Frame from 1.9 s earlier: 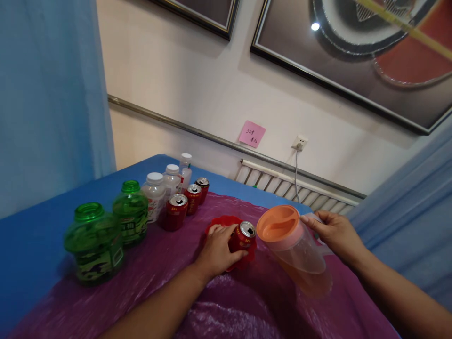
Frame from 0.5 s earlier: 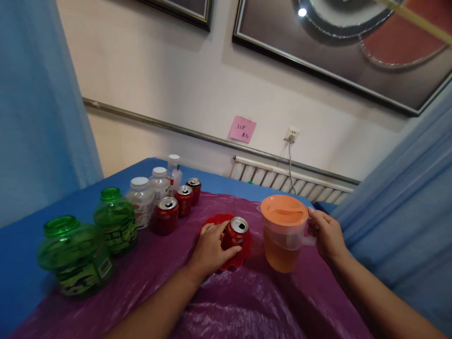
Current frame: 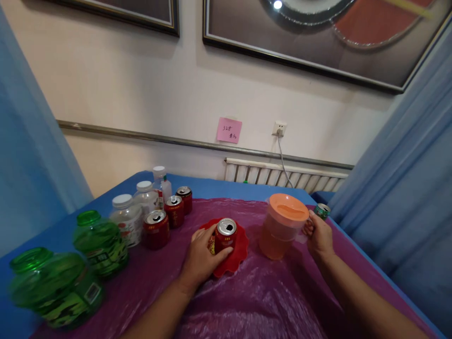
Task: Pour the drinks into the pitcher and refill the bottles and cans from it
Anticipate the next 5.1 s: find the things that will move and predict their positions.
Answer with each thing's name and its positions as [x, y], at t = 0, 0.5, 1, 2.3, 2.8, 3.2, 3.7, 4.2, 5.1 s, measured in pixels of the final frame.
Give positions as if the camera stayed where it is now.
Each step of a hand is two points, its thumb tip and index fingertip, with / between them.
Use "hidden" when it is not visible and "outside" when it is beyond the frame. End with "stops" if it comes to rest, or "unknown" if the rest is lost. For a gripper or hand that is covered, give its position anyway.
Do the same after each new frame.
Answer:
red drink can: [224, 237] [223, 240] [232, 256] hidden [335, 228] stops
red drink can: [156, 229] [156, 229] [156, 229] [156, 229] [156, 229] [156, 229] [156, 229] [161, 224] [249, 240]
left hand: [227, 248]/[220, 225] [229, 247]/[220, 221] [236, 265]/[235, 230] [229, 244]/[233, 233] [224, 241]/[223, 227] [218, 232]/[216, 219] [196, 221]/[190, 209] [173, 222]/[158, 207] [256, 253]/[245, 217]
right hand: [310, 211]/[311, 224] [297, 249]/[303, 232] [235, 271]/[244, 237] unknown

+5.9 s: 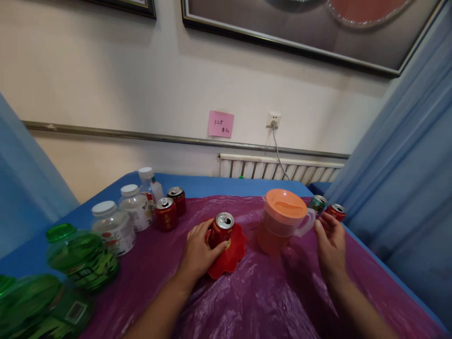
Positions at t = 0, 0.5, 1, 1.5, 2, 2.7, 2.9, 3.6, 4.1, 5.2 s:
clear pitcher with orange lid: [280, 221] [277, 223] [276, 224] [270, 228] [268, 231] stops
left hand: [224, 241]/[215, 220] [220, 240]/[213, 222] [223, 245]/[215, 224] [225, 250]/[218, 227] [225, 252]/[220, 230] [228, 254]/[221, 233] stops
right hand: [316, 224]/[321, 216] [304, 205]/[307, 219] [288, 194]/[300, 207] [272, 197]/[291, 206] [268, 200]/[287, 208] [267, 200]/[287, 207] [268, 200]/[290, 207] stops

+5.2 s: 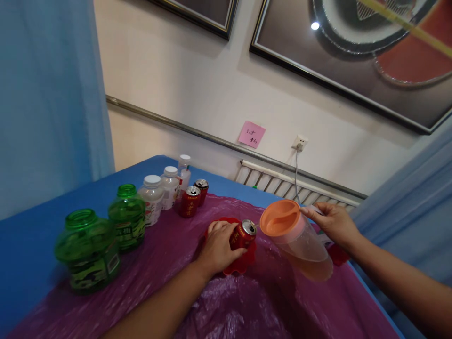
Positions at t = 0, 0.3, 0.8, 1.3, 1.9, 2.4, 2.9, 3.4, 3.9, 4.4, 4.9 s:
right hand: [300, 208]/[321, 222] [300, 208]/[320, 222] [300, 208]/[320, 222] [300, 209]/[319, 223] [300, 208]/[319, 223] [300, 209]/[319, 223] [300, 209]/[319, 223] [300, 210]/[317, 223] [300, 210]/[319, 224] [299, 211]/[318, 224] [296, 214]/[313, 228]

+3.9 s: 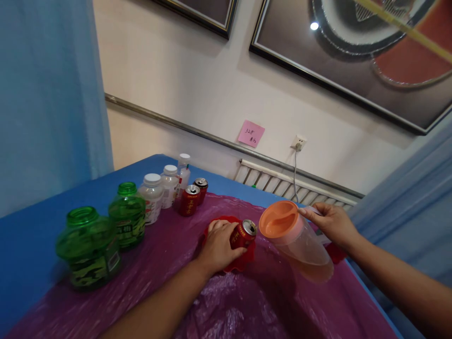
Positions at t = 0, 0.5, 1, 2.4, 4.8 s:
red drink can: [244, 235] [244, 235] [244, 235] [239, 234] [356, 272]
left hand: [243, 251]/[240, 230] [243, 251]/[241, 228] [243, 251]/[241, 230] [248, 243]/[242, 221] [231, 227]/[233, 220]
right hand: [298, 208]/[317, 222] [297, 209]/[316, 222] [295, 212]/[312, 226] [301, 264]/[309, 245] [216, 223]/[215, 208]

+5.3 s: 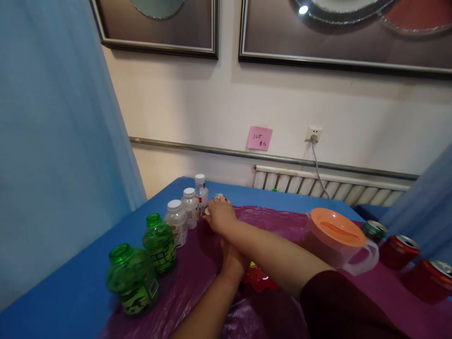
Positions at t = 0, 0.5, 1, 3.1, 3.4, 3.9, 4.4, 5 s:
red drink can: [210, 215] [230, 207] [271, 241] stops
right hand: [204, 217]/[209, 209] [227, 209]/[229, 199] [277, 245]/[281, 222] unknown

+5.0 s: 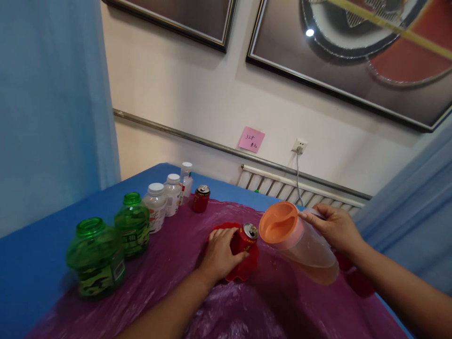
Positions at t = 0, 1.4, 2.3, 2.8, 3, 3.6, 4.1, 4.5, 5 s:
clear pitcher with orange lid: [299, 242] [300, 244] [300, 244] [300, 246] [300, 246] [300, 248] [295, 246] [293, 232] [300, 235]
red drink can: [246, 239] [247, 240] [247, 240] [247, 240] [247, 241] [247, 241] [246, 240] [239, 232] [241, 233]
left hand: [245, 255]/[241, 232] [246, 256]/[241, 232] [246, 257]/[241, 234] [246, 257]/[241, 233] [246, 257]/[242, 233] [246, 257]/[242, 233] [246, 256]/[242, 233] [242, 243]/[234, 223] [243, 244]/[235, 223]
right hand: [299, 212]/[316, 226] [299, 214]/[318, 228] [299, 214]/[318, 227] [298, 215]/[314, 228] [298, 216]/[313, 229] [297, 217]/[315, 230] [305, 216]/[319, 231] [323, 218]/[325, 235] [332, 234]/[328, 239]

